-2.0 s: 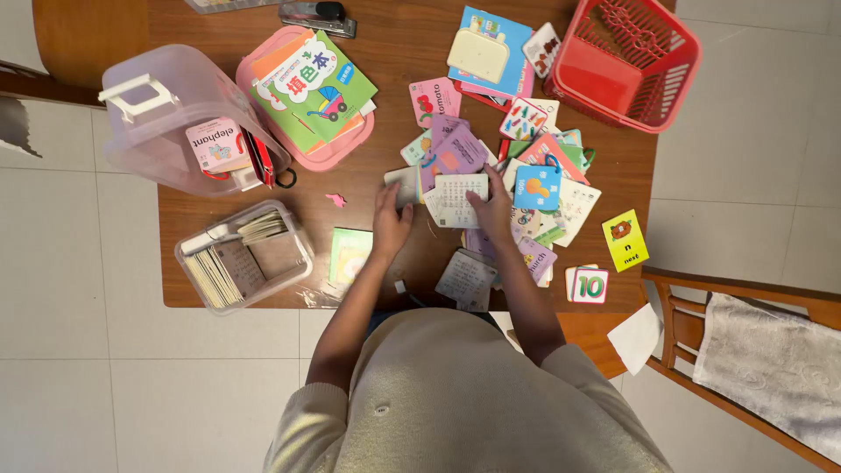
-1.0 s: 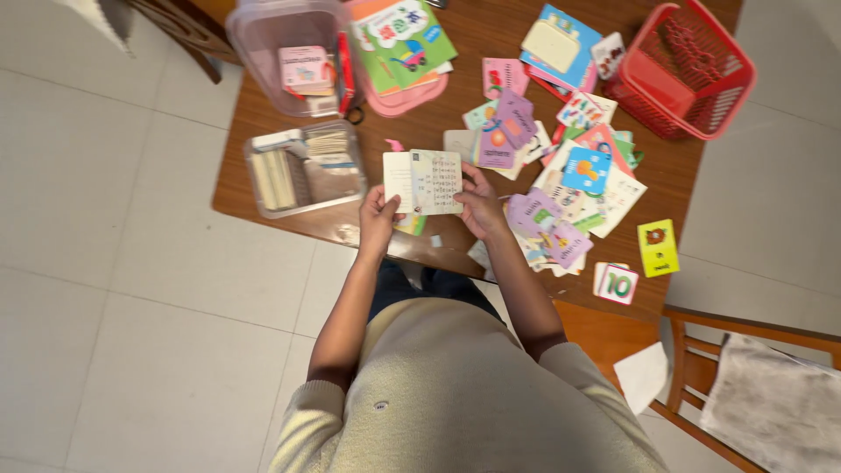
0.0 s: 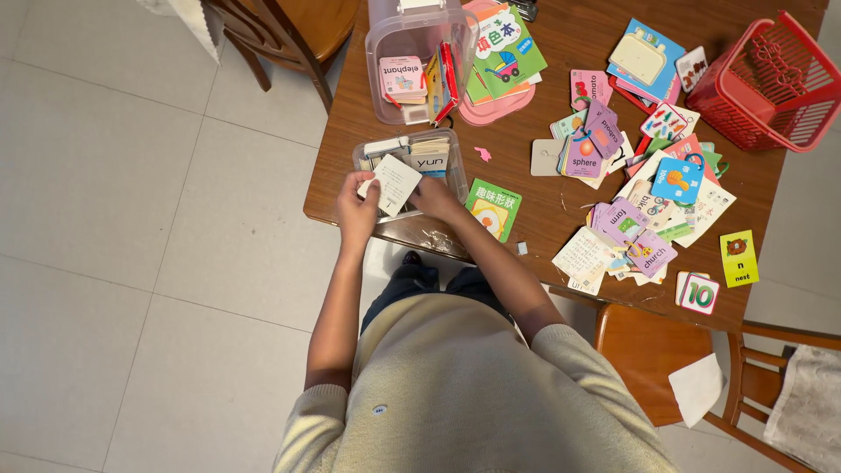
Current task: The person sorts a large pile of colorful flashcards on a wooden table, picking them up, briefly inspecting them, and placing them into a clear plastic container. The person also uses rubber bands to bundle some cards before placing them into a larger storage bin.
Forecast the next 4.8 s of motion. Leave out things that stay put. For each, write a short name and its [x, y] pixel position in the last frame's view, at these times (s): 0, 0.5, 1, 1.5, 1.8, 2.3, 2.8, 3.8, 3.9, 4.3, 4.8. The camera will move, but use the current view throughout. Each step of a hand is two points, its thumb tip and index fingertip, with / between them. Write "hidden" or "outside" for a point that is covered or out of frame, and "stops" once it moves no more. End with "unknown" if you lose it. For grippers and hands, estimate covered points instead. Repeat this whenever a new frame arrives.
cream card with small text: [390, 184] [417, 197] hidden hidden hidden hidden hidden hidden hidden hidden hidden
green shapes booklet: [490, 212] [490, 212] [490, 212] [490, 212] [490, 212] [489, 212] [505, 211] [644, 212] [647, 223] [759, 241] [768, 192]
cartoon picture card with text back: [581, 255] [581, 255] [581, 255] [581, 255] [581, 255] [581, 255] [581, 255] [581, 255] [581, 255] [581, 255] [544, 240]
left hand: [375, 182]/[372, 176] [414, 187]/[416, 180] [419, 180]/[406, 170] [421, 169]/[418, 166] [415, 174]/[418, 171] [444, 185]/[425, 166] [480, 193]/[459, 164] [575, 208]/[574, 202] [586, 213]/[584, 209] [608, 208]/[609, 217] [583, 209]/[583, 204]
right hand: [407, 196]/[408, 186] [453, 191]/[442, 160] [456, 189]/[443, 176] [439, 178]/[434, 166] [433, 190]/[431, 180] [477, 197]/[485, 177] [480, 246]/[491, 190] [596, 237]/[632, 210] [611, 240]/[619, 221] [709, 261]/[718, 251] [731, 218]/[742, 213]

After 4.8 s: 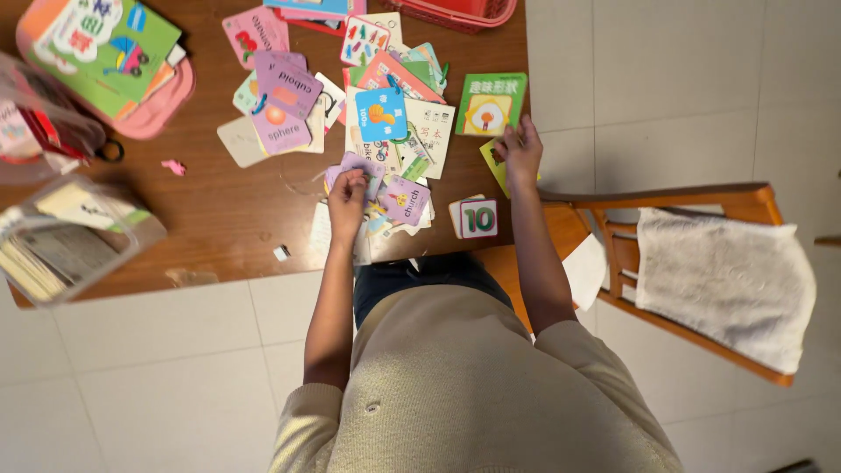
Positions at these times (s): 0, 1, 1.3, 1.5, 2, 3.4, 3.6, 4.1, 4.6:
green shapes booklet: [490, 105] [511, 88] stops
cartoon picture card with text back: [328, 234] [314, 241] [330, 253] [323, 250] [342, 251] [261, 266] [211, 265] [139, 269] [121, 258]
white pinyin card 'ün': hidden [373, 242] [374, 249] [376, 231] [381, 182] [282, 237] [266, 214] [237, 173] [237, 176]
teal card with cups picture: hidden [360, 211] [364, 216] [372, 233] hidden hidden hidden [175, 229] [164, 221]
left hand: [361, 181]/[362, 174] [325, 234]/[293, 229] [337, 249]/[308, 244] [336, 254]/[311, 247] [333, 258]/[342, 232] [229, 250]/[265, 231] [179, 266]/[223, 231] [94, 284]/[151, 241] [77, 264]/[140, 227]
right hand: [509, 126]/[524, 114] [391, 252]/[376, 229] [390, 258]/[364, 233] [391, 248]/[378, 237] [407, 188]/[392, 174] [268, 249]/[213, 248] [249, 212]/[222, 208] [229, 179]/[228, 176] [222, 178]/[196, 162]

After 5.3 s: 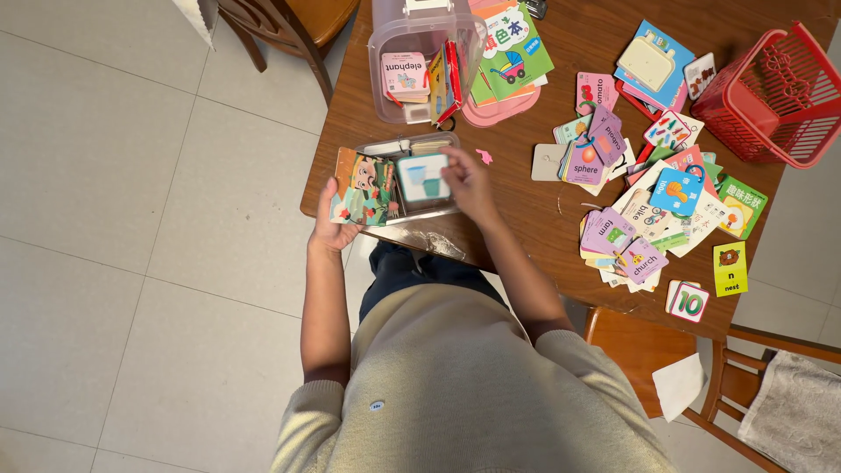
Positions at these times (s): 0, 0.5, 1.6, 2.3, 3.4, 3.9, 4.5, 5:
cartoon picture card with text back: [364, 188] [388, 195] [389, 195] hidden hidden hidden hidden hidden
teal card with cups picture: [424, 179] [450, 216] [427, 231] [506, 242] [641, 276] [633, 259] hidden hidden
number 10 card stack: [689, 301] [689, 301] [689, 301] [689, 301] [699, 305] [738, 299] [613, 197] [628, 99]
left hand: [330, 175]/[380, 172] [395, 177]/[404, 170] [397, 194]/[396, 175] [502, 230]/[502, 226] [641, 267]/[638, 268] [631, 250]/[630, 250] [557, 186]/[565, 189] [572, 105]/[582, 110]
right hand: [442, 172]/[440, 151] [427, 186]/[432, 177] [406, 192]/[405, 189] [521, 237]/[532, 221] [640, 303]/[689, 296] [673, 287]/[712, 275] [576, 194]/[579, 174] [610, 132]/[625, 118]

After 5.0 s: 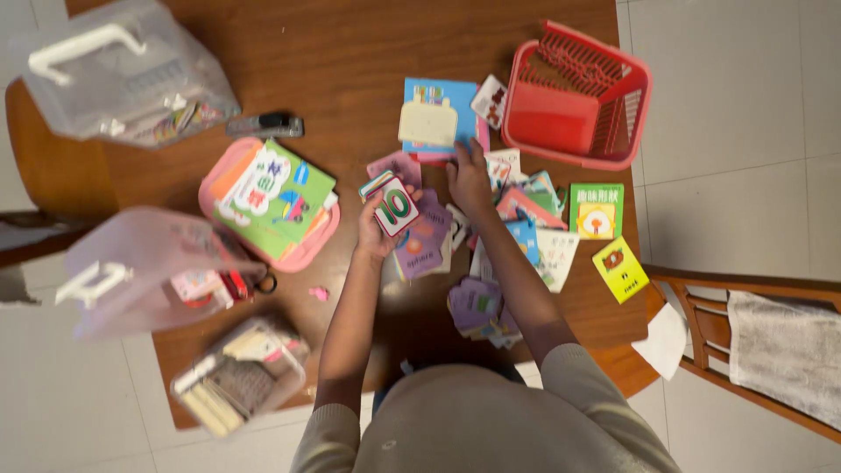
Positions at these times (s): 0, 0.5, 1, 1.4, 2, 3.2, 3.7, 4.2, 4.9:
number 10 card stack: [393, 206] [384, 165] [392, 229] [434, 311] hidden hidden hidden hidden hidden
white card with brown animals: [491, 101] [489, 115] [513, 182] [534, 237] [565, 320] [630, 331] stops
flashcard set on green ring: [533, 254] [533, 254] [533, 254] [533, 254] [533, 254] [563, 262] [569, 306] [531, 315] [543, 320]
blue flashcard set on blue ring: [523, 240] [523, 240] [523, 240] [523, 240] [523, 240] [519, 233] [545, 254] stops
blue booklet stack with cream cutout: [440, 117] [432, 138] [471, 123] stops
left hand: [379, 192]/[399, 179] [373, 160]/[382, 143] [390, 217]/[384, 194] [420, 262]/[438, 247] [524, 296]/[517, 273] [515, 243]/[510, 225] [566, 296]/[554, 274] [512, 292]/[515, 284] [523, 303]/[523, 270]
right hand: [450, 166]/[457, 143] [464, 132]/[470, 122] [465, 175]/[463, 150] [432, 307]/[428, 275] [538, 329]/[561, 285] [562, 265]/[576, 266] [584, 287]/[588, 279] [550, 303]/[557, 291] [576, 312]/[572, 309]

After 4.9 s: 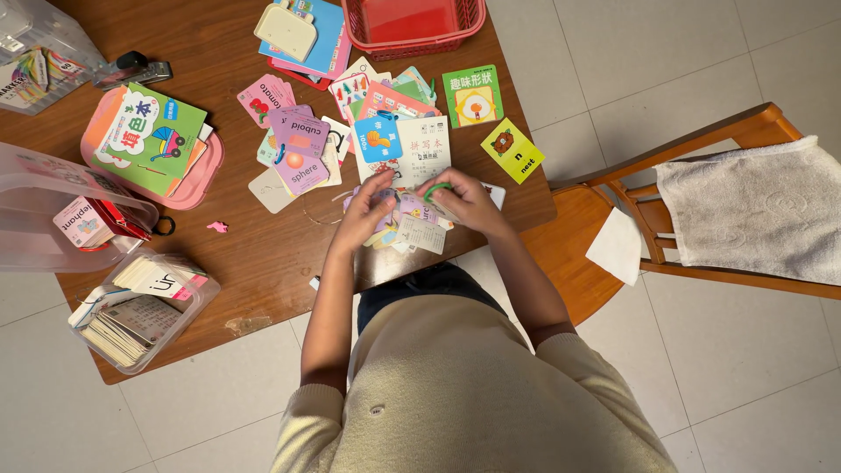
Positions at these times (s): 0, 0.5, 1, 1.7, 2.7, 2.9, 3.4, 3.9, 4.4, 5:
flashcard set on green ring: [410, 210] [401, 217] [357, 224] [358, 215] [301, 268] [267, 278] [182, 267] [182, 247] [192, 238] [180, 251]
blue flashcard set on blue ring: [378, 138] [378, 138] [393, 138] [415, 125] [250, 287] [217, 298] [181, 305] [123, 303] [102, 266] [83, 275]
left hand: [395, 202]/[392, 173] [412, 215]/[399, 186] [364, 216]/[350, 198] [364, 208]/[347, 187] [304, 264]/[285, 239] [269, 274]/[252, 249] [198, 268]/[152, 252] [175, 232]/[146, 229] [188, 251]/[180, 245] [205, 270]/[198, 261]
right hand: [435, 194]/[432, 193] [411, 194]/[408, 185] [400, 118]/[404, 110] [419, 99]/[423, 98] [302, 222]/[302, 224] [280, 224]/[281, 231] [257, 226]/[258, 237] [218, 224]/[220, 234] [184, 244]/[180, 234] [181, 246]/[167, 248]

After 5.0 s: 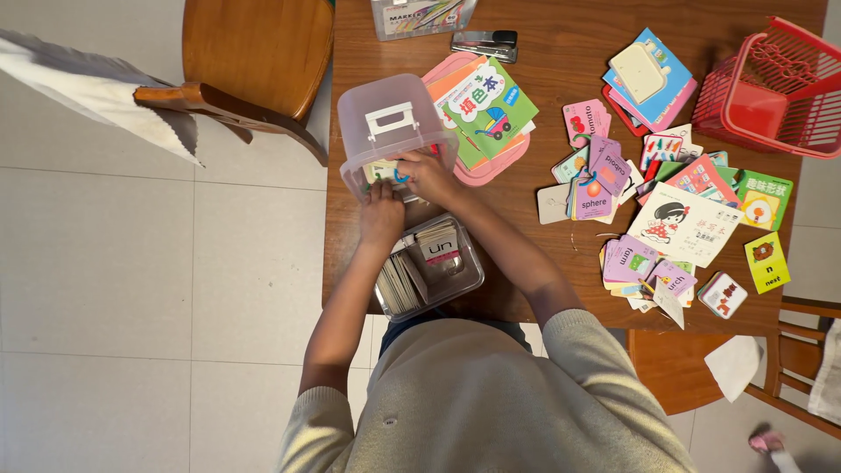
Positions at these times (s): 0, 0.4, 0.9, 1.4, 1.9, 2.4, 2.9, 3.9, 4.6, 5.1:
blue flashcard set on blue ring: [392, 172] [393, 169] [389, 166] [391, 163] [411, 155] [444, 165] stops
purple shape flashcard set on ring: [597, 179] [597, 179] [597, 179] [597, 179] [597, 179] [606, 171] [619, 205] [536, 245] [516, 223] [507, 237]
left hand: [396, 205]/[391, 193] [407, 211]/[393, 190] [410, 214]/[394, 196] [390, 180]/[386, 171] [440, 192]/[429, 175] [508, 222]/[505, 199] [572, 229]/[562, 178] [482, 217]/[483, 203] [520, 258]/[501, 213] [513, 262]/[464, 187]
right hand: [406, 176]/[398, 173] [399, 188]/[415, 171] [409, 182]/[413, 176] [410, 179]/[411, 173] [462, 198]/[465, 193] [584, 178]/[582, 171] [619, 195]/[623, 185] [522, 220]/[523, 201] [520, 209]/[521, 188] [515, 231]/[515, 213]

